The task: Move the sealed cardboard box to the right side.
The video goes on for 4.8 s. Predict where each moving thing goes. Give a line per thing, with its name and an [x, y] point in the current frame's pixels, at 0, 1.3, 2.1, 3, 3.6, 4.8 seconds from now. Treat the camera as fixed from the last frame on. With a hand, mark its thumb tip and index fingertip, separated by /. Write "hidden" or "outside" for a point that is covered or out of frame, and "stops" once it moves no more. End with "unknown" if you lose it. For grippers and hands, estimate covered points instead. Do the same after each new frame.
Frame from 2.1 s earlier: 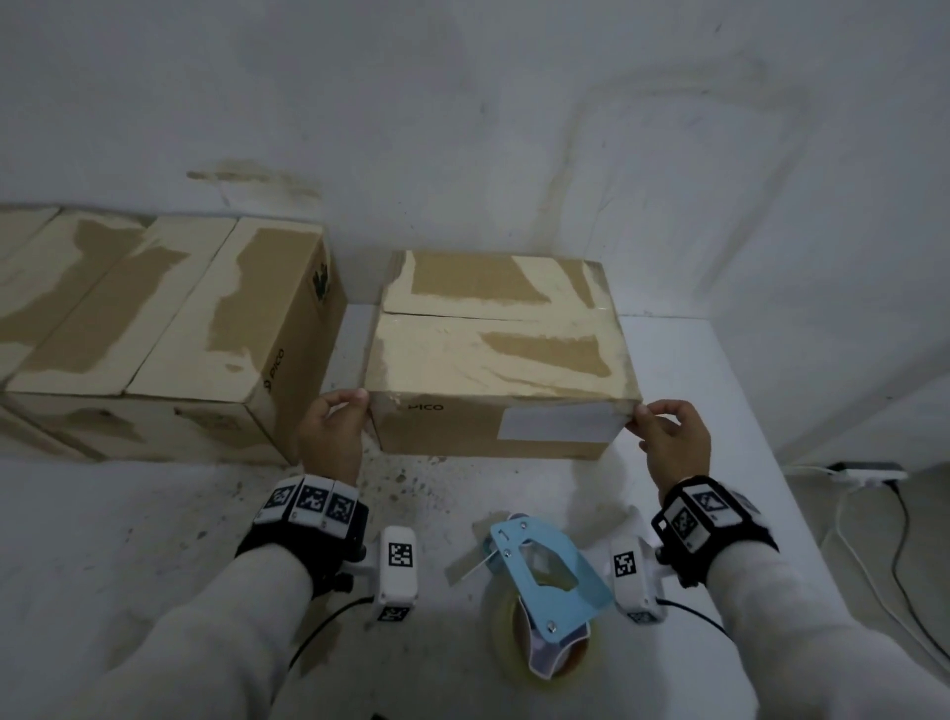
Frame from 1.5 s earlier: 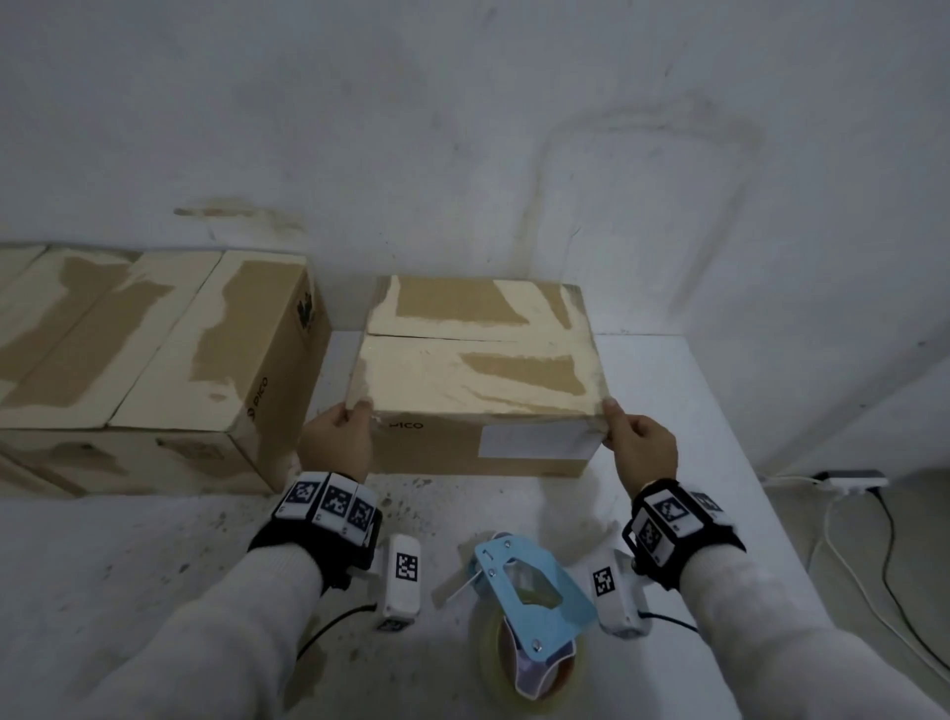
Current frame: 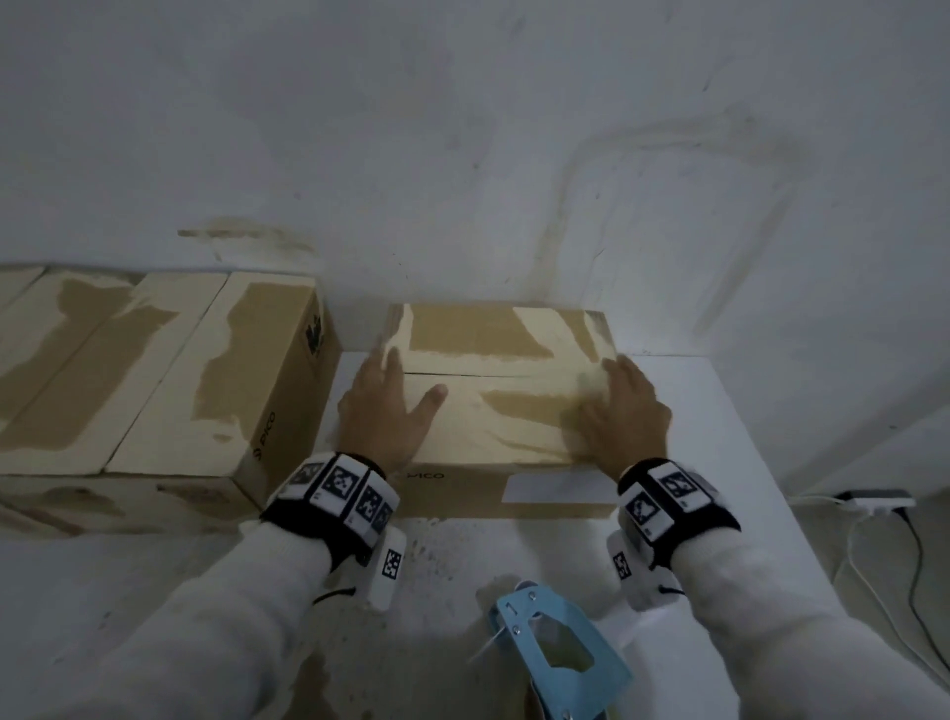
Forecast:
brown cardboard box with torn patches: [502, 407] [499, 410] [630, 396] [656, 371] stops
brown cardboard box with torn patches: [175, 398] [175, 398] [175, 398] [175, 398] [229, 388] [337, 436]
left hand: [445, 384]/[401, 347] [443, 494]/[412, 379] [609, 463]/[569, 355] [583, 429]/[548, 359] [221, 489]/[200, 380] [431, 544]/[395, 460]
right hand: [577, 401]/[593, 365] [543, 432]/[589, 374] [725, 458]/[711, 371] [623, 441]/[611, 397] [226, 491]/[228, 412] [530, 539]/[504, 482]

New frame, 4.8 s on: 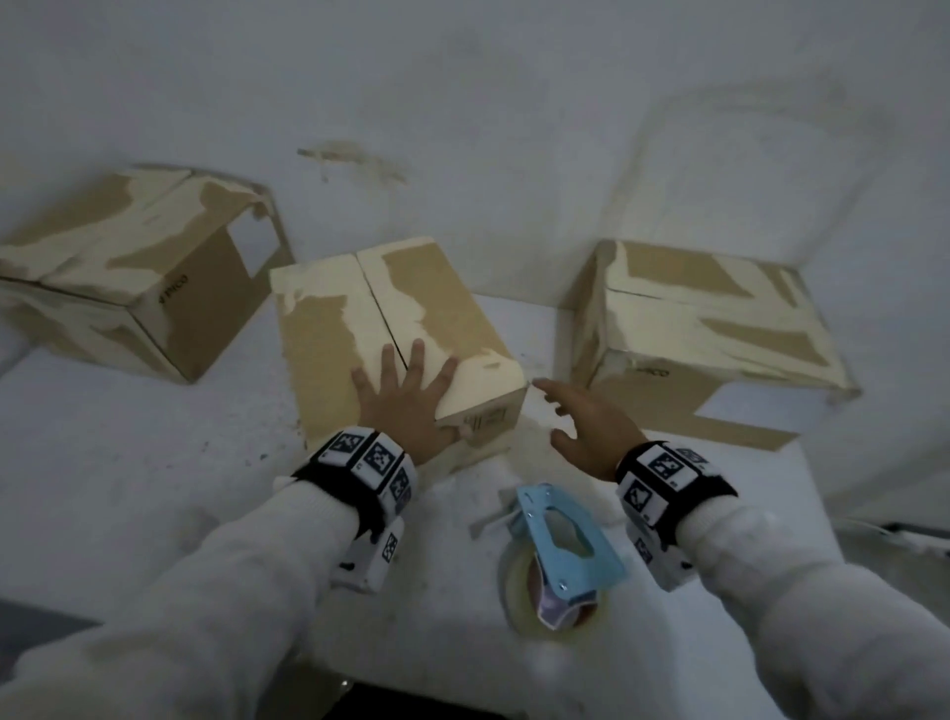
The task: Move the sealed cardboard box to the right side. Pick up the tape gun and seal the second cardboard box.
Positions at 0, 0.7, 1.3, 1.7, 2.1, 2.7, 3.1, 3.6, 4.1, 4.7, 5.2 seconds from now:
brown cardboard box with torn patches: [398, 356] [392, 366] [396, 372] [440, 393] [435, 410] stops
blue tape gun with tape roll: [564, 561] [564, 548] [583, 342] [516, 238] [448, 221] [422, 214] [396, 234] [389, 247] [378, 251] [376, 261] [432, 307]
left hand: [473, 426]/[453, 355] [496, 450]/[466, 376] [469, 442]/[456, 359] [423, 317]/[424, 318] [367, 192]/[408, 252] [359, 247]/[375, 247] [328, 229]/[327, 229] [328, 277]/[333, 280] [327, 287]/[338, 283] [335, 310]/[338, 302] [329, 302]/[345, 272]
right hand: [558, 441]/[543, 393] [622, 552]/[608, 528] [612, 427]/[594, 379] [509, 330]/[525, 316] [436, 304]/[454, 299] [398, 287]/[406, 281] [383, 293]/[393, 293] [377, 302]/[397, 320] [373, 304]/[385, 310] [381, 316]/[394, 325] [447, 378]/[455, 377]

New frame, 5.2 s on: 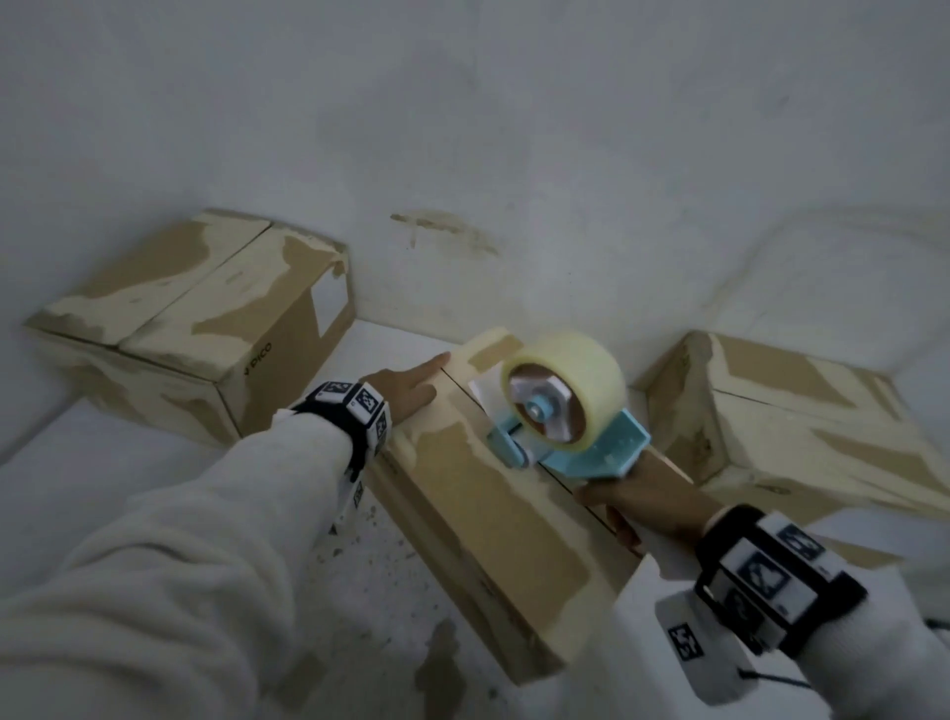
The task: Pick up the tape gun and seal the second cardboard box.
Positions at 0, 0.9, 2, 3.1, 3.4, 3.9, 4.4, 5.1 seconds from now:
brown cardboard box with torn patches: [508, 493] [508, 493] [508, 493] [508, 493] [457, 410] [506, 442] [518, 435] [518, 435]
blue tape gun with tape roll: [561, 413] [543, 408] [634, 475] [651, 533] [715, 527] [712, 439] [613, 393] [544, 421]
left hand: [431, 389]/[445, 354] [561, 544]/[475, 436] [547, 535]/[561, 456] [569, 491]/[547, 431] [577, 500]/[548, 430] [518, 555]/[563, 476] [492, 355]/[524, 404] [448, 416]/[453, 420]
right hand: [588, 502]/[598, 502] [553, 488]/[557, 488] [641, 574]/[667, 583] [650, 626]/[679, 634] [708, 612]/[743, 629] [693, 531]/[736, 553] [603, 486]/[618, 490] [545, 502]/[578, 520]

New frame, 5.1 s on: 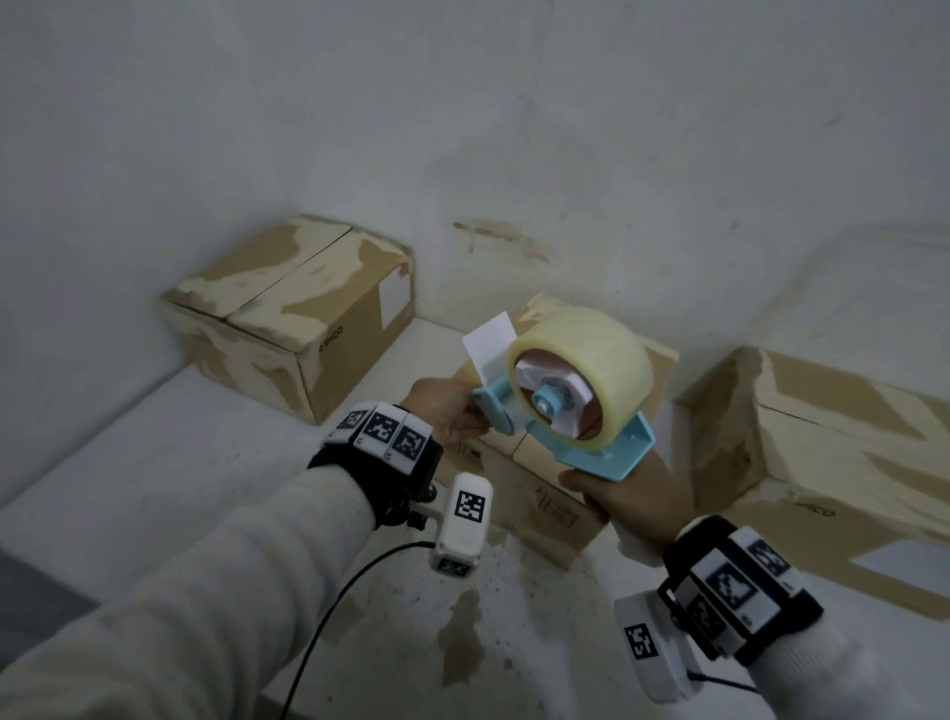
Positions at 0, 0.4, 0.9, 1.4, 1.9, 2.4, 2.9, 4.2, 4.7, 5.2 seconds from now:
brown cardboard box with torn patches: [557, 430] [557, 430] [557, 430] [557, 430] [557, 430] [551, 415] [553, 411] [567, 418] [554, 412] [542, 416]
blue tape gun with tape roll: [570, 401] [576, 424] [563, 426] [556, 432] [546, 426] [690, 503] [681, 506] [690, 544] [683, 540] [722, 492]
left hand: [486, 395]/[492, 401] [402, 382]/[402, 369] [408, 401]/[410, 397] [408, 421]/[396, 420] [457, 416]/[436, 367] [506, 431]/[440, 363] [559, 483]/[536, 411] [597, 517]/[556, 433] [593, 515]/[559, 434] [538, 516]/[567, 444]
right hand: [567, 476]/[593, 489] [577, 498]/[590, 502] [569, 493]/[579, 490] [557, 489]/[566, 493] [554, 490]/[561, 487] [698, 587]/[735, 607] [709, 594]/[736, 597] [733, 636]/[736, 628] [707, 627]/[739, 635] [726, 580]/[761, 597]

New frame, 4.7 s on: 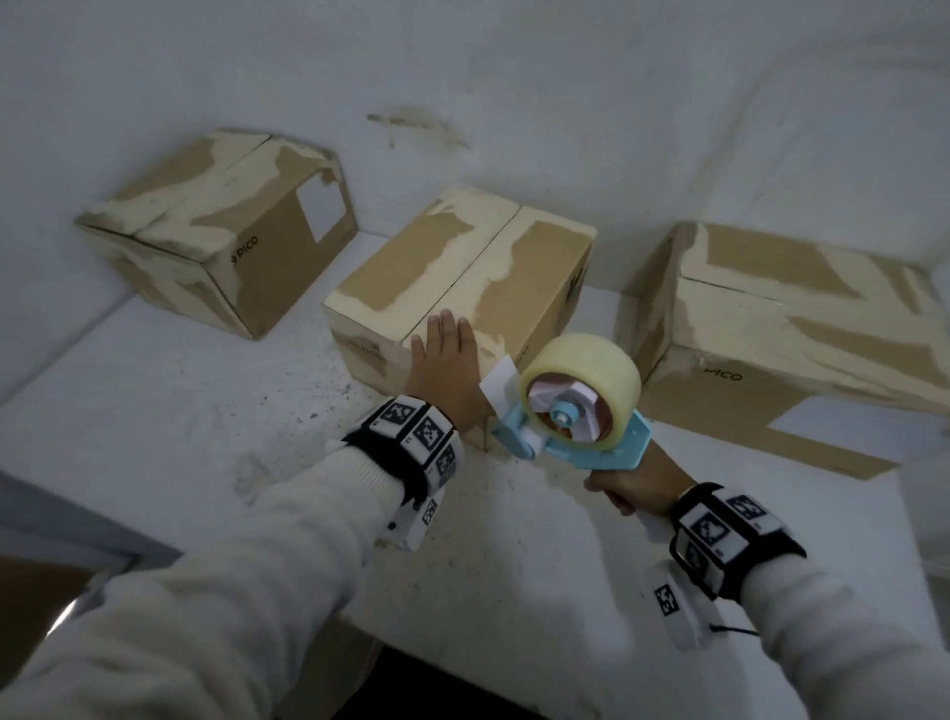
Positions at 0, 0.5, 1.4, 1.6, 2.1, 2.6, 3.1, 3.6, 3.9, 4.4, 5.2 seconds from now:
brown cardboard box with torn patches: [460, 300] [454, 309] [427, 302] stops
blue tape gun with tape roll: [573, 408] [599, 355] [576, 214] [595, 222] [601, 251] [599, 292] [602, 309] [602, 307] [601, 284] [629, 336] [626, 349]
left hand: [492, 394]/[460, 319] [436, 396]/[464, 327] [508, 162]/[529, 236] [527, 173]/[543, 240] [529, 187]/[524, 194] [531, 208]/[531, 210] [519, 230]/[507, 226] [536, 258]/[548, 227] [531, 268]/[549, 226] [525, 269]/[547, 233] [557, 365]/[574, 315]
right hand: [594, 485]/[612, 485] [604, 439]/[625, 446] [568, 315]/[579, 309] [570, 319]/[579, 321] [565, 339]/[568, 339] [565, 358]/[566, 357] [563, 366]/[574, 369] [564, 361]/[573, 361] [567, 354]/[577, 357] [594, 425]/[599, 426] [595, 435]/[601, 424]

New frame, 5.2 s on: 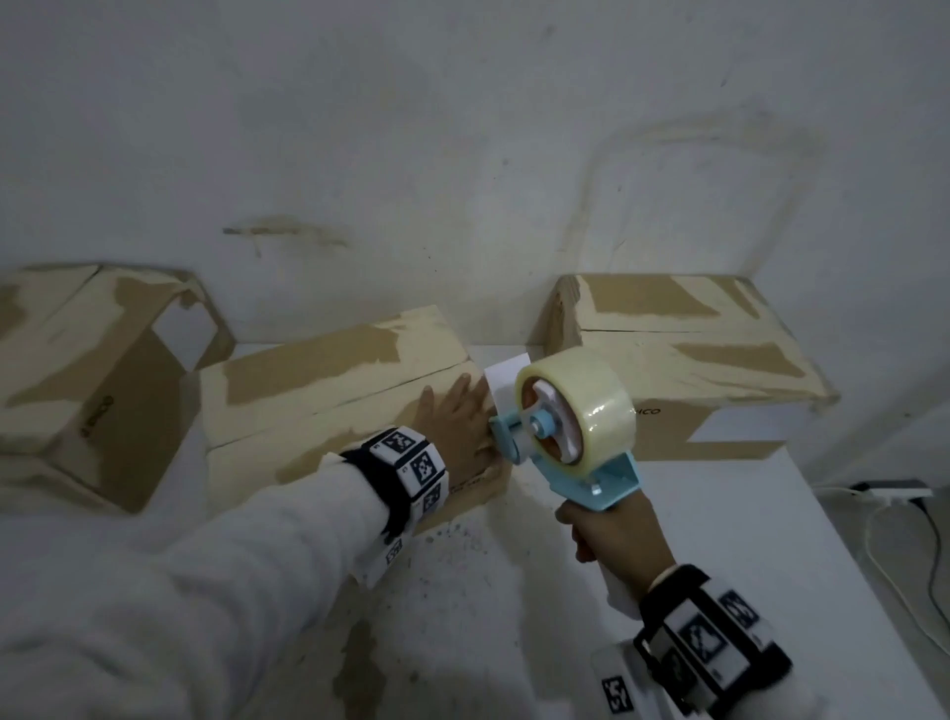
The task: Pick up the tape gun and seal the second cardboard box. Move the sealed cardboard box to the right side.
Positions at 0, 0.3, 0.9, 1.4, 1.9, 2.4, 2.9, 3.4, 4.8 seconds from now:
brown cardboard box with torn patches: [349, 416] [349, 416] [349, 416] [349, 416] [349, 416] [378, 419] [386, 416] [376, 416] [356, 426]
blue tape gun with tape roll: [568, 428] [568, 405] [588, 454] [577, 443] [601, 488] [567, 608] [535, 597] [470, 613] [470, 613]
left hand: [501, 450]/[501, 393] [496, 430]/[496, 383] [509, 413]/[498, 375] [504, 418]/[496, 370] [518, 419]/[484, 359] [535, 443]/[500, 373] [527, 451]/[505, 372] [478, 450]/[454, 374] [252, 418]/[254, 385]
right hand: [565, 519]/[568, 507] [580, 498]/[588, 486] [586, 547]/[598, 545] [564, 535]/[583, 532] [613, 565]/[622, 565] [613, 605]/[592, 561] [587, 565]/[559, 535] [540, 564]/[514, 529] [516, 422]/[505, 408]

